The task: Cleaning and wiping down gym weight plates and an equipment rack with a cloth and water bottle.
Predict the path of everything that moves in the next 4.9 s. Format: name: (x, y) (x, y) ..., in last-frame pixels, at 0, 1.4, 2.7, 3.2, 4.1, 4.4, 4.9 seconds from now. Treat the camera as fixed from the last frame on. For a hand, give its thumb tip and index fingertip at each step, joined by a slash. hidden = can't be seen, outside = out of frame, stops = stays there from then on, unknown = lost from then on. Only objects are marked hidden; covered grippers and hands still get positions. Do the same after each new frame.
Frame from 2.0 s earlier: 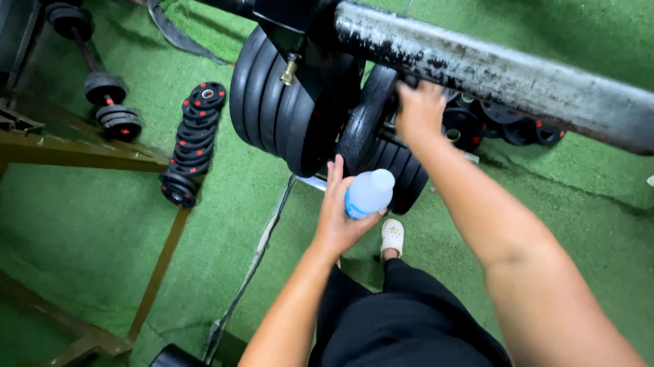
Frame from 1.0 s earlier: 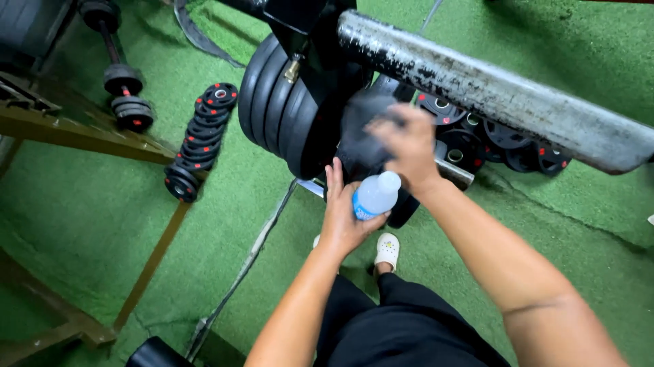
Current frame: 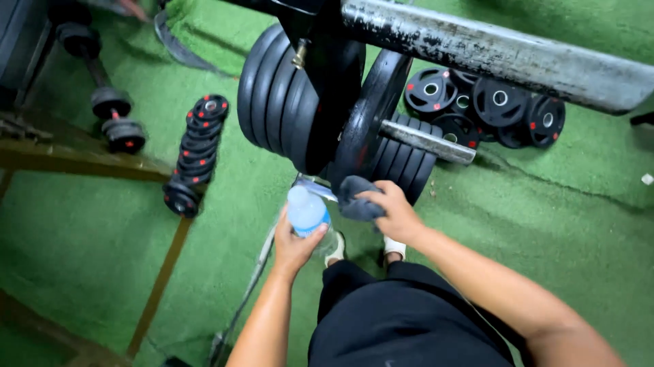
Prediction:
clear water bottle with blue label: (312, 220) (329, 209) (331, 191) (340, 198) (362, 212) stops
dark grey cloth: (360, 198) (374, 151) (364, 137) (370, 152) (375, 154) (417, 151) (382, 164)
left hand: (324, 230)/(306, 204) (339, 221)/(331, 185) (342, 201)/(335, 185) (353, 207)/(342, 186) (376, 216)/(360, 197) (377, 224)/(363, 204) (379, 221)/(362, 202)
right hand: (379, 219)/(361, 200) (376, 179)/(380, 147) (366, 166)/(379, 137) (366, 177)/(372, 154) (373, 170)/(381, 150) (412, 147)/(422, 139) (378, 187)/(383, 166)

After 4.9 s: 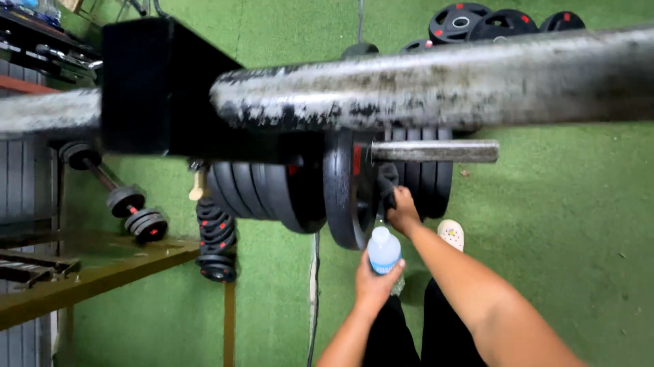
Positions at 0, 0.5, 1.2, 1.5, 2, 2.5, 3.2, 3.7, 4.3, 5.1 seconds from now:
clear water bottle with blue label: (385, 257) (374, 316) outside outside (267, 339) (226, 277) (222, 276) (231, 290) (214, 310) (199, 336)
dark grey cloth: (387, 186) (402, 229) (373, 329) (417, 338) (279, 279) (241, 173) (252, 157) (277, 245) (216, 254) (227, 240)
left hand: (401, 262)/(378, 243) (393, 326)/(370, 295) outside/(333, 362) outside/(328, 364) (281, 353)/(269, 324) (233, 290)/(233, 263) (227, 290)/(229, 261) (239, 301)/(237, 274) (222, 324)/(220, 290) (205, 354)/(205, 316)
right hand: (390, 211)/(389, 188) (398, 255)/(394, 236) (405, 360)/(376, 341) (433, 354)/(421, 340) (306, 313)/(282, 281) (253, 202)/(234, 168) (263, 171)/(250, 141) (281, 276)/(265, 256) (246, 277)/(215, 264) (257, 260)/(229, 239)

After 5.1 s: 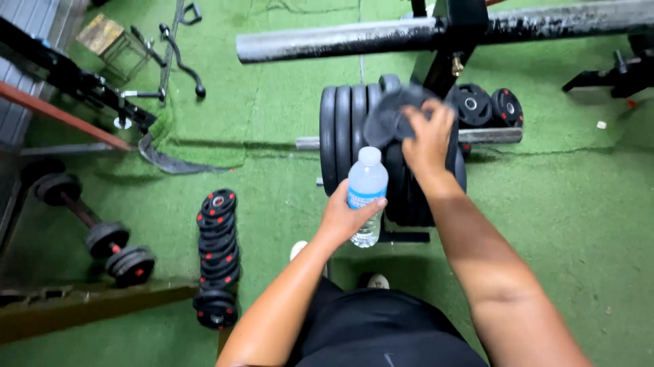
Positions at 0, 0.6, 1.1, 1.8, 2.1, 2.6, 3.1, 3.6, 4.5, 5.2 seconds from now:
clear water bottle with blue label: (367, 196) (357, 155) (309, 121) (282, 119) (285, 133) (283, 132) (278, 11) (321, 26) (313, 44) (304, 77)
dark grey cloth: (399, 114) (475, 39) (391, 29) (316, 34) (417, 18) (344, 115) (445, 89) (411, 82) (364, 17) (333, 82)
left hand: (382, 201)/(367, 183) (365, 167)/(369, 145) (310, 131)/(323, 114) (284, 125)/(299, 111) (289, 141)/(299, 126) (288, 139)/(295, 121) (284, 16)/(292, 4) (320, 28)/(336, 27) (310, 43)/(329, 48) (307, 77)/(318, 79)
right hand: (417, 132)/(408, 107) (478, 76)/(494, 38) (393, 65)/(404, 27) (323, 70)/(322, 25) (440, 56)/(444, 11) (345, 125)/(358, 101) (447, 75)/(447, 61) (405, 79)/(403, 66) (367, 39)/(366, 9) (318, 110)/(332, 80)

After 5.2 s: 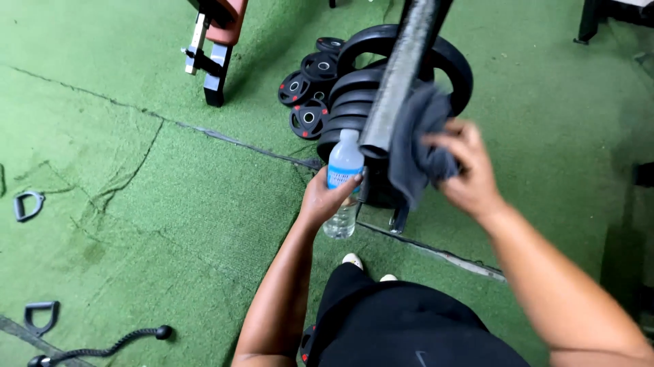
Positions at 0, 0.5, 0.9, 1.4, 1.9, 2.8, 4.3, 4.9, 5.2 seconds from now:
clear water bottle with blue label: (344, 181) (343, 183) (314, 150) (316, 139) (317, 135) (355, 157) (326, 192) (297, 145) (294, 144)
dark grey cloth: (421, 143) (422, 128) (368, 123) (416, 129) (356, 92) (401, 127) (438, 170) (387, 155) (346, 150)
left hand: (357, 177)/(348, 171) (359, 186)/(341, 176) (325, 153)/(318, 142) (325, 140)/(323, 132) (327, 138)/(324, 130) (365, 164)/(360, 156) (334, 175)/(329, 170) (306, 147)/(307, 138) (301, 147)/(301, 140)
right hand: (436, 171)/(427, 140) (430, 149)/(440, 125) (356, 152)/(352, 126) (418, 143)/(438, 124) (355, 119)/(352, 99) (389, 156)/(400, 131) (431, 177)/(443, 173) (371, 156)/(399, 165) (334, 147)/(354, 148)

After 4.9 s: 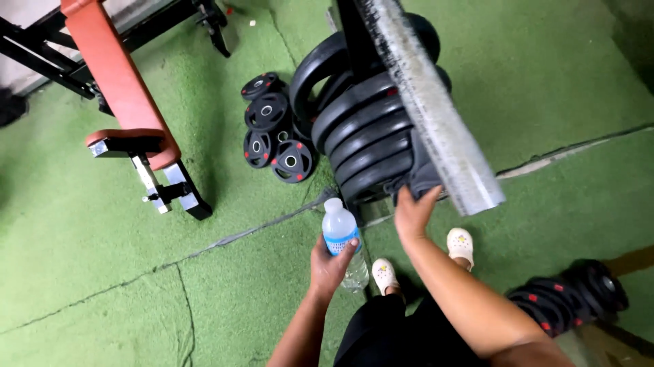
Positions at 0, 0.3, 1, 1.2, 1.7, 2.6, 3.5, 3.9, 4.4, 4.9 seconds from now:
clear water bottle with blue label: (342, 243) (339, 244) (385, 244) (382, 266) (371, 260) (371, 241) (369, 246) (374, 265) (347, 255) (319, 248)
dark grey cloth: (419, 173) (374, 196) (451, 165) (443, 172) (436, 210) (445, 169) (425, 193) (462, 164) (373, 207) (354, 204)
left hand: (355, 239)/(343, 226) (351, 243)/(338, 232) (400, 247)/(388, 228) (392, 249)/(381, 233) (384, 251)/(373, 235) (384, 245)/(372, 229) (383, 243)/(372, 226) (385, 248)/(380, 238) (361, 254)/(348, 238) (327, 244)/(318, 231)
right hand: (405, 186)/(437, 173) (361, 203)/(378, 188) (426, 191)/(437, 169) (426, 188)/(432, 179) (451, 224)/(441, 208) (429, 169)/(463, 163) (406, 202)/(446, 182) (440, 168)/(478, 154) (381, 195)/(385, 192) (383, 193)/(366, 188)

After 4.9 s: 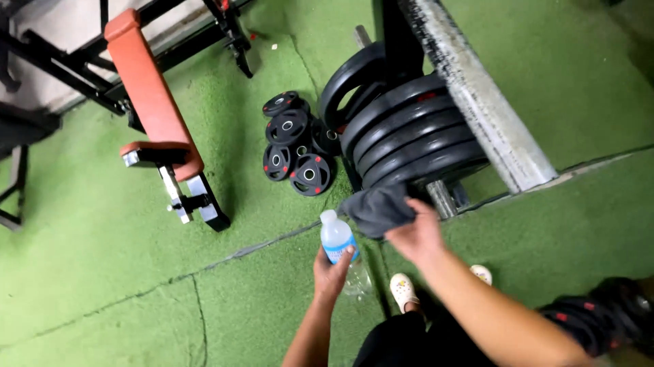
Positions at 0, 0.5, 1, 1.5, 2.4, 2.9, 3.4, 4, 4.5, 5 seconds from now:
clear water bottle with blue label: (342, 252) (352, 245) (343, 245) (358, 232) (395, 232) (383, 238) (449, 233) (456, 241) (439, 248) (417, 253)
dark grey cloth: (378, 209) (400, 144) (351, 177) (372, 158) (488, 106) (381, 172) (477, 155) (486, 165) (462, 183) (449, 203)
left hand: (351, 247)/(342, 235) (363, 245)/(348, 236) (354, 243)/(343, 235) (369, 233)/(356, 220) (410, 235)/(391, 224) (396, 231)/(379, 227) (464, 224)/(437, 218) (472, 233)/(448, 227) (455, 239)/(428, 231) (434, 253)/(410, 247)
right hand: (407, 199)/(390, 194) (386, 184)/(369, 146) (361, 207)/(357, 202) (377, 172)/(360, 143) (483, 109)/(498, 87) (387, 205)/(369, 198) (498, 182)/(482, 161) (485, 186)/(482, 158) (464, 172)/(454, 172) (445, 203)/(436, 202)

